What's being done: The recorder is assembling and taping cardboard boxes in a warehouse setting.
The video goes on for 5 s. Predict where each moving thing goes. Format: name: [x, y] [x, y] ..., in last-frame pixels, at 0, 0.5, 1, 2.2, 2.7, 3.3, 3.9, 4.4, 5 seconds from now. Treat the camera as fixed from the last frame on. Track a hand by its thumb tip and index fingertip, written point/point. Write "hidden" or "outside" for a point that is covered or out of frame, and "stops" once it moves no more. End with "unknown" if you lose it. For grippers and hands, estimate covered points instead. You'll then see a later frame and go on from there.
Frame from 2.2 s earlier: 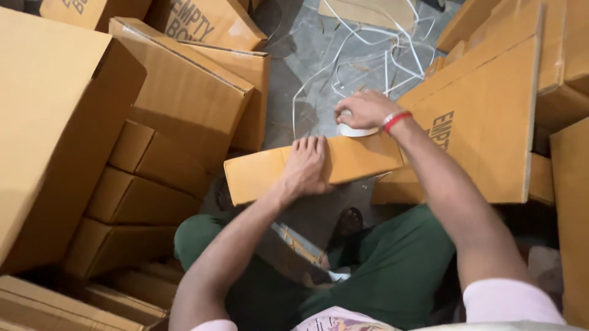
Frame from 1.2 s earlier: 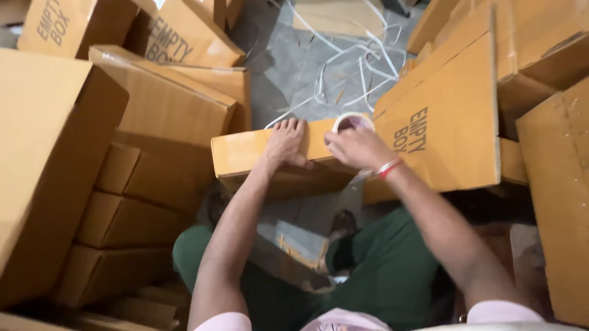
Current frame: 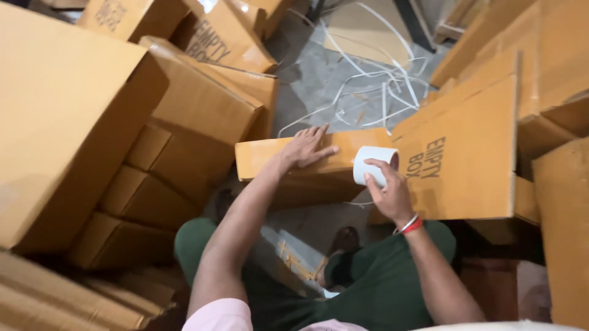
narrow brown cardboard box: [313, 165] [319, 157] [316, 157] [326, 145] [326, 141] [319, 143] [323, 100] [343, 98] [321, 133]
white tape roll: [375, 166] [270, 150] [260, 124] [276, 153] [288, 182] [340, 215] [424, 131] [434, 54] [318, 118]
left hand: [331, 158]/[316, 123] [239, 134]/[243, 137] [239, 134]/[238, 141] [261, 109]/[264, 110] [262, 105]/[264, 107] [328, 156]/[329, 110] [224, 95]/[209, 52] [215, 118]/[211, 119] [247, 140]/[234, 122]
right hand: [364, 175]/[363, 163] [262, 173]/[254, 168] [242, 123]/[242, 122] [271, 180]/[260, 170] [284, 203]/[276, 198] [343, 206]/[345, 202] [439, 111]/[434, 116] [399, 105]/[408, 91] [306, 139]/[308, 135]

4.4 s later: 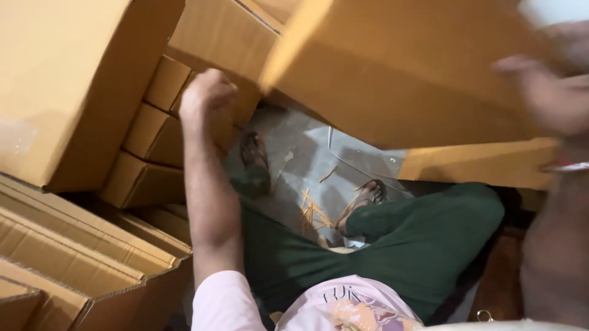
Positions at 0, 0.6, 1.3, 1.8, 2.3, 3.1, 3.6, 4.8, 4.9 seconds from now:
narrow brown cardboard box: [405, 69] [364, 106] [364, 102] [372, 102] [371, 112] [361, 113] [358, 116] stops
white tape roll: [557, 13] [364, 89] [335, 44] [338, 44] [337, 56] [461, 75] [546, 105] [401, 118] [405, 112]
left hand: [244, 84]/[239, 84] [277, 110]/[263, 88] [276, 105]/[263, 90] [280, 109]/[279, 88] [293, 126]/[304, 119] [349, 104]/[346, 103] [379, 128]/[378, 84] [380, 143]/[365, 123] [364, 147]/[356, 133]
right hand: [485, 85]/[498, 65] [346, 114]/[350, 109] [307, 72]/[317, 42] [306, 66]/[323, 37] [306, 80]/[321, 50] [476, 71]/[480, 55] [554, 83]/[552, 83] [387, 113]/[388, 111] [395, 111]/[391, 111]

